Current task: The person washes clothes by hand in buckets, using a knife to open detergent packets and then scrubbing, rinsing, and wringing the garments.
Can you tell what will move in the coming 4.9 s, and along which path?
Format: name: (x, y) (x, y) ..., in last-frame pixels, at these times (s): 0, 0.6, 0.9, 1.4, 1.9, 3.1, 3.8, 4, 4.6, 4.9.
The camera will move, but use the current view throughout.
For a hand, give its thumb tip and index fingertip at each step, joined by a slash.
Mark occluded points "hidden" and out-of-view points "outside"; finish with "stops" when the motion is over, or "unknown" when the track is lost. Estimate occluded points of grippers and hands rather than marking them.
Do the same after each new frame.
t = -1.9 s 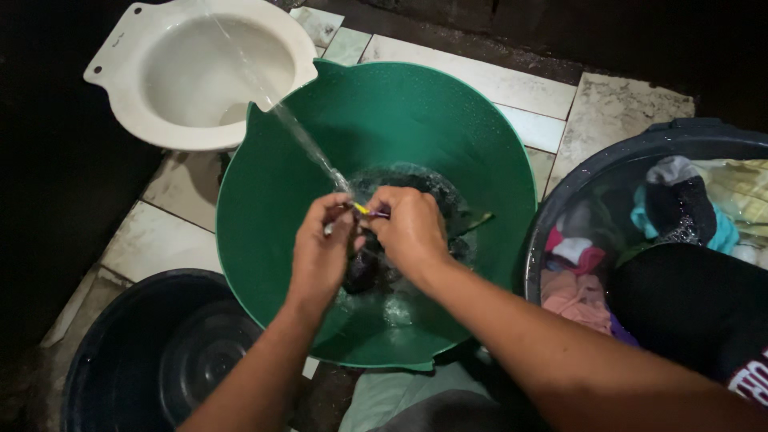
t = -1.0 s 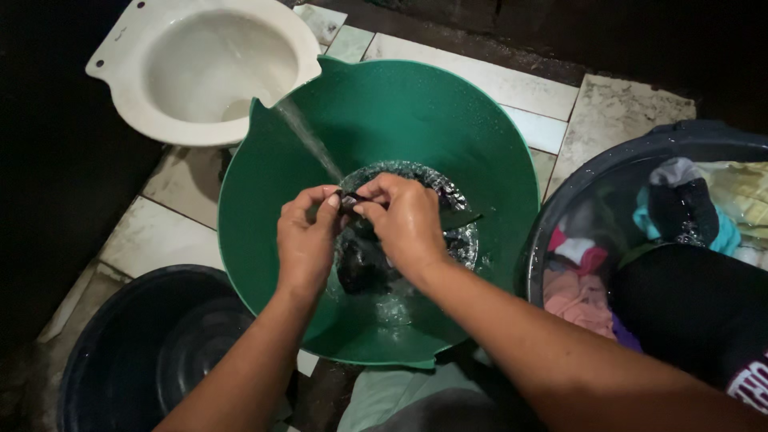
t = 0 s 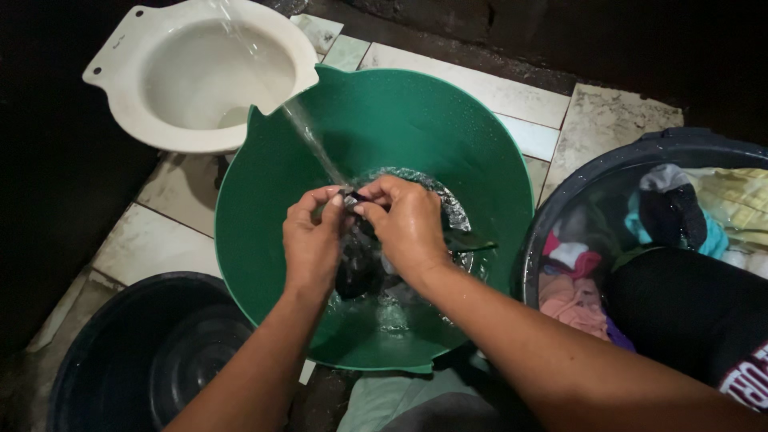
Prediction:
black and multicolored Downy sachet strip: (356, 236) (356, 238) (356, 237) (352, 238) (380, 279) (387, 287) (388, 290) (386, 291) (389, 286) (386, 281)
left hand: (340, 199)/(344, 197) (335, 196)/(339, 193) (335, 196)/(338, 193) (329, 196)/(336, 194) (322, 196)/(345, 220) (355, 224)/(348, 212) (352, 226)/(344, 220) (352, 226)/(342, 218) (351, 224)/(342, 214) (345, 217)/(339, 218)
right hand: (361, 207)/(365, 195) (358, 206)/(363, 195) (359, 205)/(363, 196) (354, 216)/(362, 195) (363, 235)/(360, 227) (388, 235)/(370, 246) (381, 240)/(369, 250) (375, 243)/(364, 252) (372, 233)/(364, 243) (378, 216)/(366, 231)

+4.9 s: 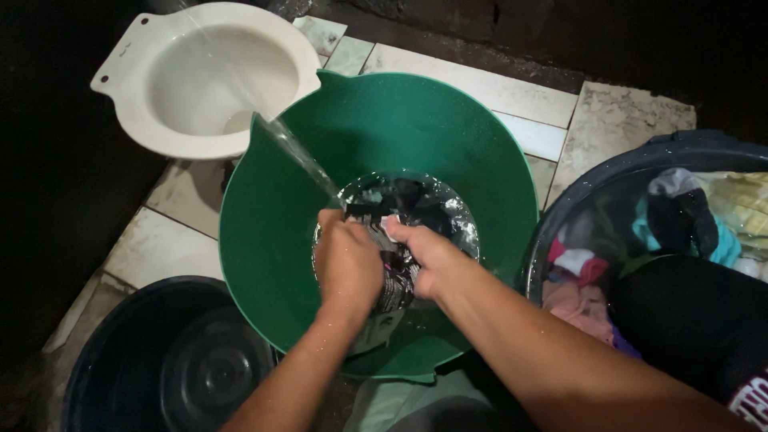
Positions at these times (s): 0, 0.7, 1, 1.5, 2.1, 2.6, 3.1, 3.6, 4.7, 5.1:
black and multicolored Downy sachet strip: (392, 282) (403, 274) (400, 281) (389, 286) (381, 266) (420, 274) (619, 269) outside outside outside
left hand: (351, 219)/(345, 220) (367, 222)/(365, 230) (359, 219)/(363, 231) (344, 211)/(326, 219) (352, 225)/(346, 215) (377, 271)/(325, 270) (615, 238)/(609, 220) outside outside outside
right hand: (384, 218)/(372, 233) (386, 222)/(373, 235) (384, 226)/(373, 241) (388, 229)/(384, 234) (389, 255)/(382, 249) (426, 255)/(428, 240) (632, 243)/(625, 233) outside outside outside

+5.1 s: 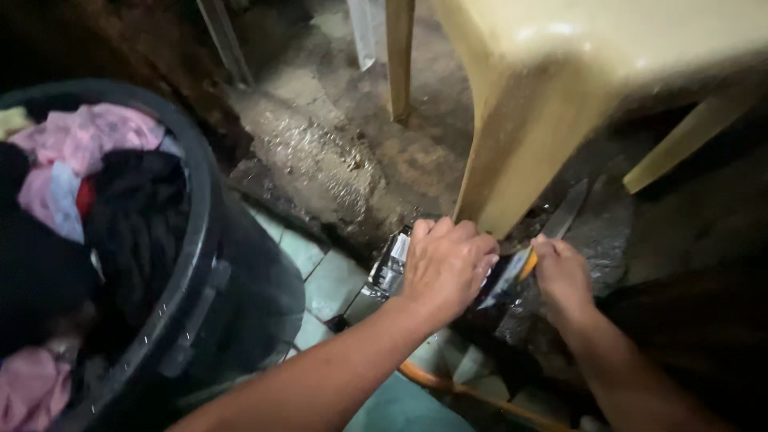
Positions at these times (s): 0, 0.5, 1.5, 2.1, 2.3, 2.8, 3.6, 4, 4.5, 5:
black and multicolored Downy sachet strip: (397, 264) (403, 262) outside outside outside outside outside outside outside outside
kitchen knife with orange handle: (550, 235) (558, 227) (350, 406) outside outside outside outside outside outside outside
left hand: (495, 257)/(494, 255) (488, 253)/(488, 249) outside outside outside outside outside outside outside outside
right hand: (542, 238)/(533, 245) (513, 272)/(515, 260) outside outside outside outside outside outside outside outside

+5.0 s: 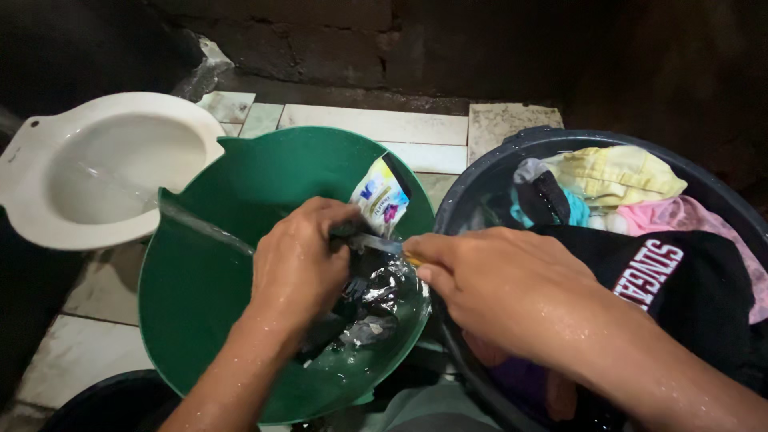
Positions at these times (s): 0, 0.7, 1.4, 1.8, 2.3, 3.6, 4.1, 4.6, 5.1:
black and multicolored Downy sachet strip: (358, 258) (345, 271) (320, 245) (326, 229) (466, 120) outside (434, 138) (377, 156) (364, 160)
kitchen knife with orange handle: (394, 248) (384, 253) (422, 259) (465, 268) (548, 208) hidden hidden hidden hidden
left hand: (340, 245)/(357, 214) (322, 250)/(334, 218) (307, 254)/(307, 210) (308, 236)/(308, 199) (465, 149)/(473, 115) outside (387, 102)/(383, 77) (307, 127)/(268, 52) (372, 188)/(355, 122)
right hand: (420, 268)/(412, 256) (406, 265)/(396, 250) (488, 310)/(472, 274) (535, 344)/(513, 284) (596, 330)/(616, 277) outside (483, 116)/(461, 113) (389, 132)/(383, 119) (376, 161)/(373, 149)

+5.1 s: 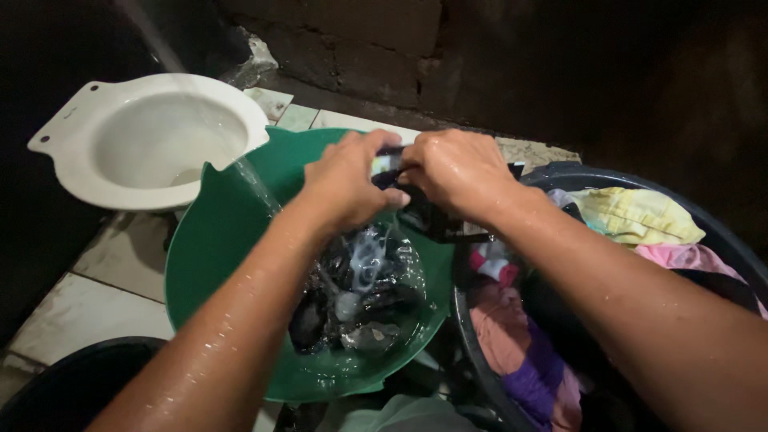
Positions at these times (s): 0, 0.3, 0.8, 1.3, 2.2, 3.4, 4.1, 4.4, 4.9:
black and multicolored Downy sachet strip: (396, 178) (392, 189) (380, 183) (373, 184) (372, 187) (378, 175) (337, 197) (324, 205) (304, 212)
left hand: (398, 204)/(395, 142) (376, 184)/(372, 172) (361, 174)/(352, 166) (362, 185)/(348, 167) (367, 186)/(355, 181) (346, 196)/(281, 189) (334, 193)/(335, 192) (319, 207)/(325, 219) (310, 219)/(311, 224)
right hand: (407, 180)/(406, 169) (405, 204)/(411, 176) (401, 190)/(404, 176) (395, 191)/(393, 180) (383, 195)/(383, 190) (394, 193)/(393, 206) (359, 222)/(391, 175) (331, 222)/(334, 212) (311, 219)/(314, 226)

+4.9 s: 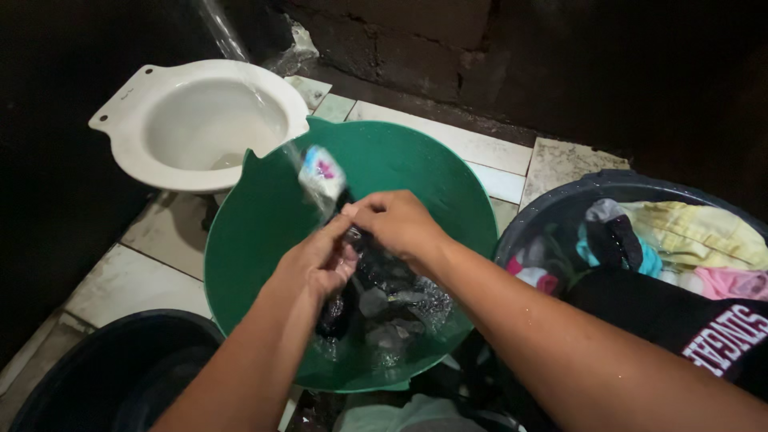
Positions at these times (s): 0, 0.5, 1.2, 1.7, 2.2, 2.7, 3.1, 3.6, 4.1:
black and multicolored Downy sachet strip: (340, 204) (324, 203) (316, 211) (299, 208) (296, 209) (295, 208) (292, 210) (293, 207) (287, 210)
left hand: (345, 212)/(345, 217) (327, 212)/(330, 216) (329, 218)/(337, 221) (320, 211)/(333, 222) (313, 210)/(329, 224) (310, 213)/(324, 224) (308, 213)/(323, 222) (308, 209)/(322, 220) (300, 209)/(314, 220)
right hand: (348, 211)/(350, 219) (342, 212)/(342, 210) (337, 215)/(343, 221) (335, 207)/(336, 213) (332, 205)/(333, 209) (330, 205)/(330, 208) (329, 206)/(323, 210) (329, 199)/(323, 206) (322, 201)/(317, 207)

